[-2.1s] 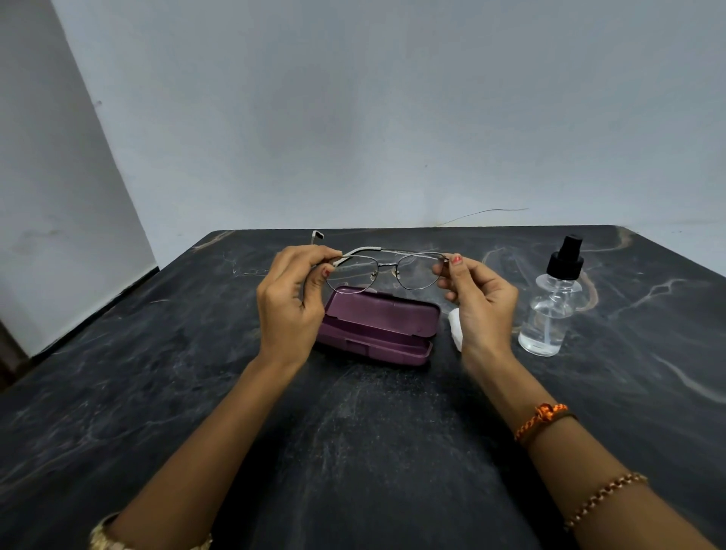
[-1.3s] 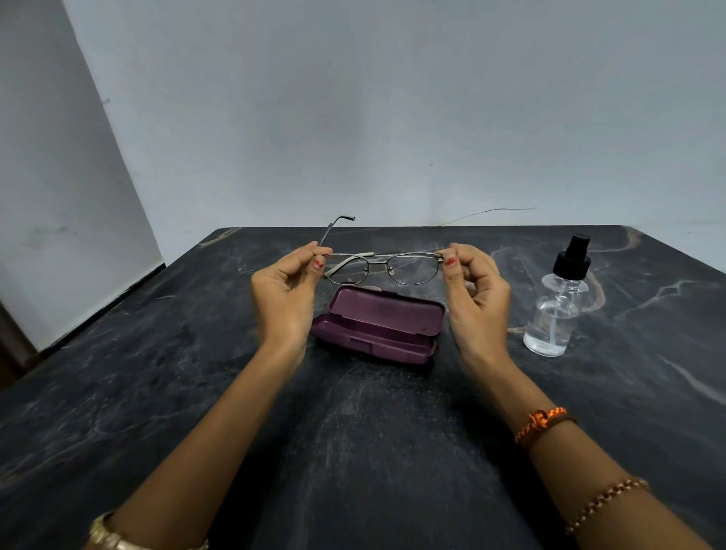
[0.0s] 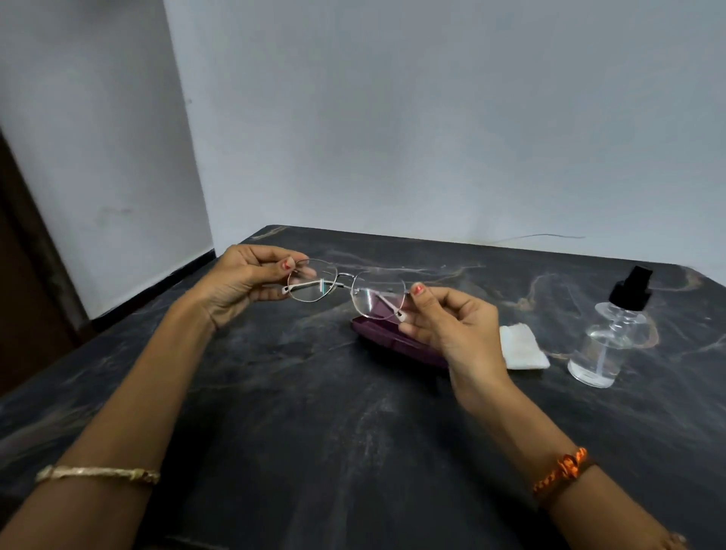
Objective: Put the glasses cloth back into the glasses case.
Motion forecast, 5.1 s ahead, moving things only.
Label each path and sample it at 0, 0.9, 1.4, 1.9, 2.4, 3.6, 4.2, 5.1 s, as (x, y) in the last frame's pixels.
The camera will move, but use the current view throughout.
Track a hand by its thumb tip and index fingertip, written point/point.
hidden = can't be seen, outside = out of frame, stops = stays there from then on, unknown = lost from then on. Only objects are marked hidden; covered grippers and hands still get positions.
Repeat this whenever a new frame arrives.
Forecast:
metal-framed glasses: (347, 288) (285, 353) (293, 350) stops
white glasses cloth: (522, 347) (522, 347) (522, 347) (522, 347) hidden (517, 311) (482, 315) (448, 304)
purple glasses case: (403, 339) (403, 339) (403, 339) (403, 339) (428, 334) (434, 340) (446, 353) (446, 353)
left hand: (294, 268)/(309, 263) (270, 311)/(271, 328) (275, 284)/(273, 305) (340, 231)/(350, 251) (389, 285)/(377, 291) (387, 338)/(374, 337) (429, 316)/(420, 304) (438, 287)/(447, 292)
right hand: (411, 287)/(402, 297) (335, 351)/(338, 339) (352, 337)/(345, 344) (428, 282)/(433, 294) (508, 323)/(507, 314) (524, 295)/(517, 288) (486, 300)/(498, 306) (445, 309)/(447, 298)

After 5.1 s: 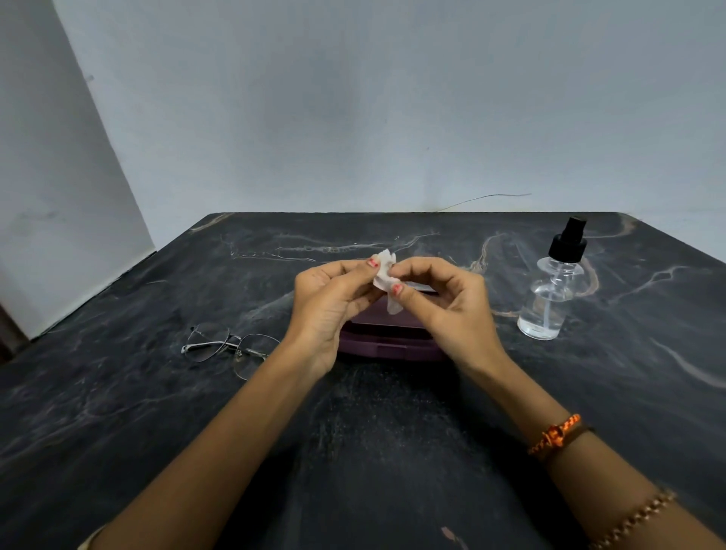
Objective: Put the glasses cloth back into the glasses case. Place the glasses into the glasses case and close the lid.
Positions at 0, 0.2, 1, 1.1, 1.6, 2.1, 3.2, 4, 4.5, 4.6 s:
white glasses cloth: (388, 279) (392, 282) (401, 274) (399, 280) (392, 318) (392, 333) (393, 349) stops
left hand: (379, 262)/(388, 266) (390, 266)/(396, 274) (351, 248)/(355, 254) (344, 256)/(345, 264) (336, 302)/(332, 306) (332, 321)/(334, 325) (333, 335)/(330, 336) (352, 325)/(337, 321) (317, 235)/(317, 221) (300, 231)/(302, 215)
right hand: (388, 283)/(388, 273) (401, 263)/(395, 268) (456, 256)/(455, 262) (458, 263)/(458, 270) (452, 297)/(444, 286) (445, 323)/(440, 318) (446, 347)/(444, 333) (427, 316)/(443, 328) (354, 311)/(364, 320) (332, 336)/(340, 339)

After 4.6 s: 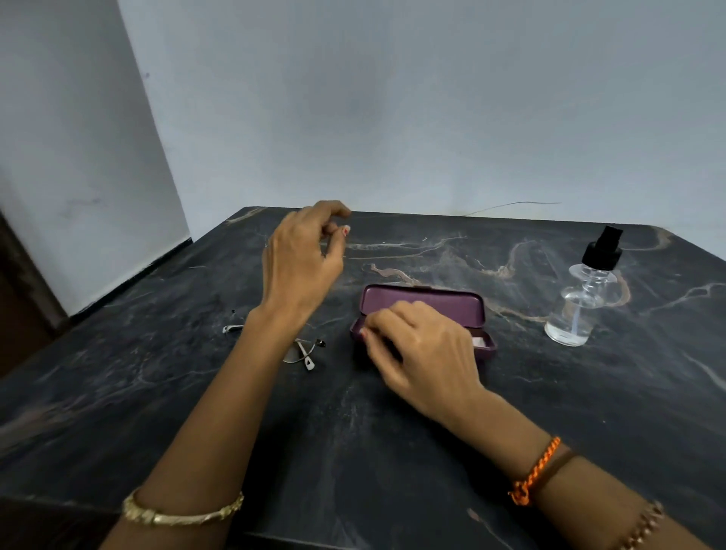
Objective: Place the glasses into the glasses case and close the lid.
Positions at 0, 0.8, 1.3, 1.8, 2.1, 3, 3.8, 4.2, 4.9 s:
metal-framed glasses: (289, 348) (289, 348) (278, 321) (398, 279) (434, 290) (425, 325) (420, 330) stops
left hand: (342, 225)/(344, 211) (221, 321)/(239, 307) (235, 306)/(243, 303) (342, 289)/(348, 285) (381, 293)/(385, 291) (369, 323)/(377, 317) (367, 322)/(375, 300) (372, 351)/(376, 308) (376, 351)/(373, 301)
right hand: (368, 324)/(373, 328) (329, 348)/(341, 346) (336, 326)/(342, 326) (461, 267)/(458, 265) (492, 288)/(490, 287) (481, 331)/(481, 333) (478, 335)/(471, 330) (479, 335)/(467, 327) (470, 321)/(473, 284)

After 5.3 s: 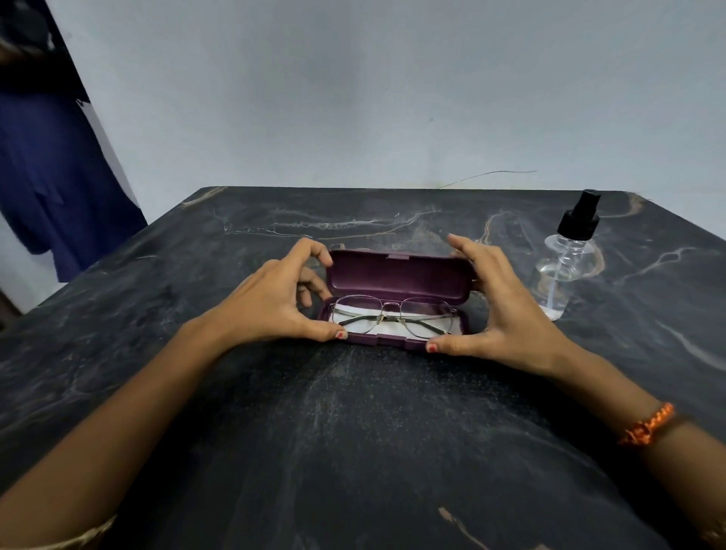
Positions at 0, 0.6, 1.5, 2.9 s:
left hand: (350, 340)/(334, 269) (353, 335)/(352, 245) (356, 335)/(359, 304) (378, 348)/(378, 261)
right hand: (428, 344)/(441, 234) (421, 348)/(413, 303) (424, 344)/(419, 307) (408, 341)/(408, 273)

